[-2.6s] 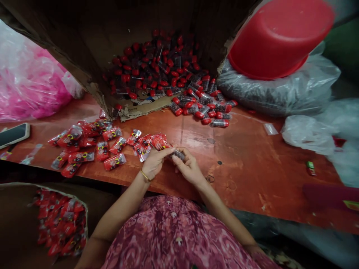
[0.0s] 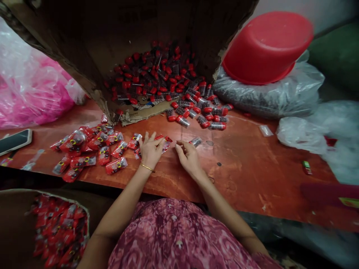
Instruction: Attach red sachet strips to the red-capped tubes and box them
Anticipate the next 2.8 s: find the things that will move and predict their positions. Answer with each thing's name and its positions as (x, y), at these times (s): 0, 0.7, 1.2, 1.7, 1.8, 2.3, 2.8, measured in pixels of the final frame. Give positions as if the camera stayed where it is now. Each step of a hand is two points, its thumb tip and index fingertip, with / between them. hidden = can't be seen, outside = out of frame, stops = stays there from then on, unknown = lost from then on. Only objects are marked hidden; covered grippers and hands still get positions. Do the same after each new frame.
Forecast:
red-capped clear tube: (194, 143) (194, 143) (194, 143) (194, 146) (195, 147) (192, 159) (187, 155)
red printed sachet: (164, 142) (179, 135) (177, 144) (172, 142) (172, 143) (172, 147) (176, 151)
left hand: (164, 141)/(165, 139) (167, 143)/(161, 143) (174, 145)/(170, 150) (170, 140)/(168, 142) (170, 140)/(168, 143) (171, 143)/(169, 147) (174, 145)/(171, 149)
right hand: (176, 146)/(174, 144) (181, 136)/(179, 145) (174, 145)/(172, 152) (194, 144)/(196, 140) (194, 148)/(196, 146) (195, 161)/(193, 156) (190, 158)/(189, 156)

